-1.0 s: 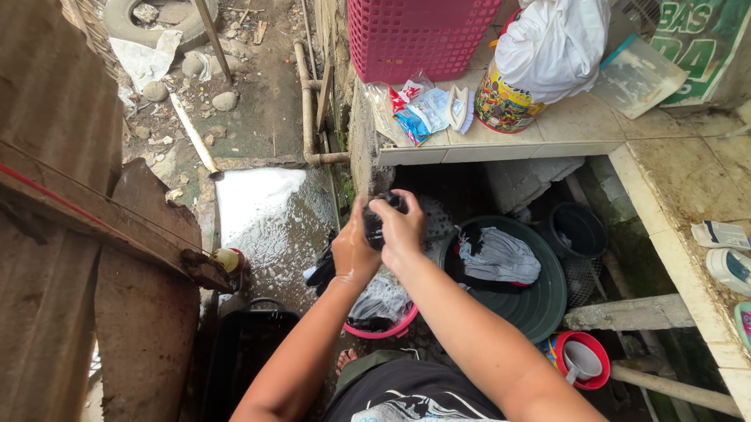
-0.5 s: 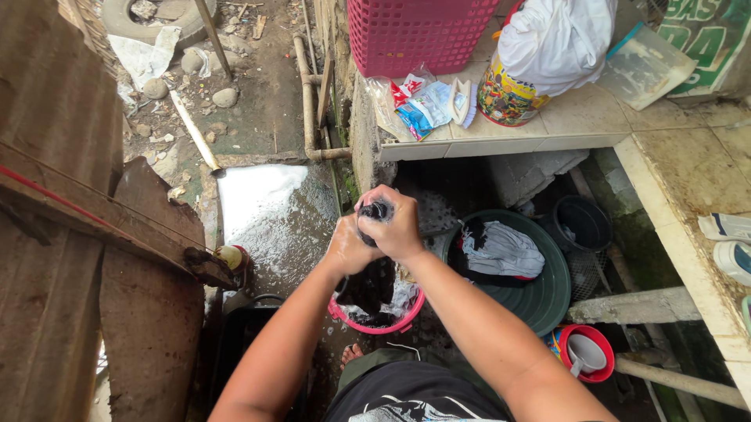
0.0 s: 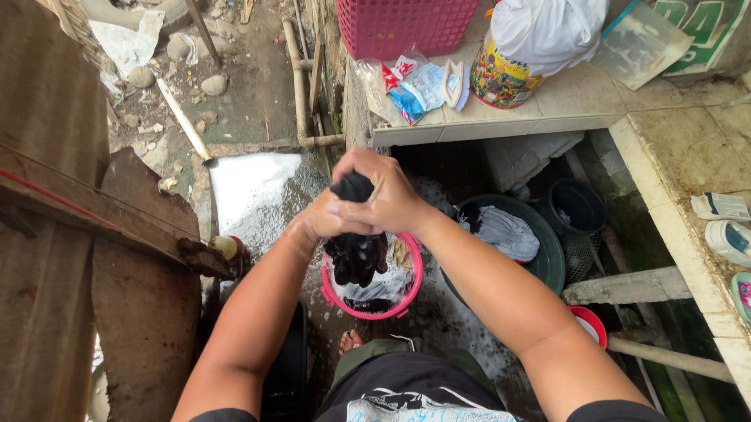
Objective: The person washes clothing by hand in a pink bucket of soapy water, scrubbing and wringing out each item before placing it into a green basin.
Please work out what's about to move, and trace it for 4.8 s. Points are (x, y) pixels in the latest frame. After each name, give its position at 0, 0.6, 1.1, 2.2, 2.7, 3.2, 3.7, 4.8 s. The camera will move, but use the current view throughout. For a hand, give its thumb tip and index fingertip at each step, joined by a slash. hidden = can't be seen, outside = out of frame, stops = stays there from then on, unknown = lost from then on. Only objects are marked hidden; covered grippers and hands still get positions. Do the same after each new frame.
black wet garment: (357, 244) (385, 220) (317, 218) (337, 164) (318, 111) (318, 147) (359, 203) (388, 240)
left hand: (372, 230)/(378, 191) (388, 256)/(407, 204) (276, 194)/(276, 183) (307, 117)/(293, 121) (277, 90)/(246, 64) (341, 168)/(323, 118) (305, 189)/(307, 191) (403, 210)/(395, 206)
right hand: (339, 207)/(342, 179) (368, 213)/(332, 228) (390, 180)/(359, 166) (388, 217)/(343, 190) (408, 193)/(340, 245) (416, 161)/(368, 153) (408, 166)/(399, 140) (395, 313)/(383, 312)

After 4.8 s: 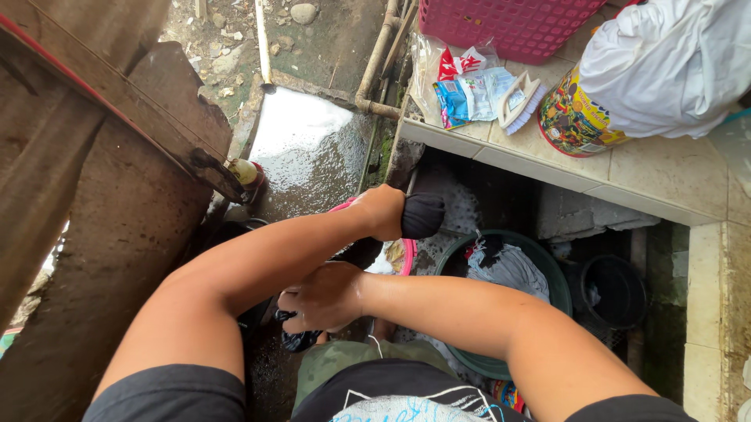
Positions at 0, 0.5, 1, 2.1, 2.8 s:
black wet garment: (358, 252) (365, 252) (369, 256) (501, 312) (553, 325)
left hand: (393, 227)/(389, 220) (391, 222)/(390, 212) (389, 220)/(385, 207) (521, 290)/(515, 257) (493, 280)/(479, 251)
right hand: (320, 331)/(307, 324) (335, 325)/(318, 327) (365, 347)/(328, 348) (539, 346)/(512, 342) (625, 370)/(626, 409)

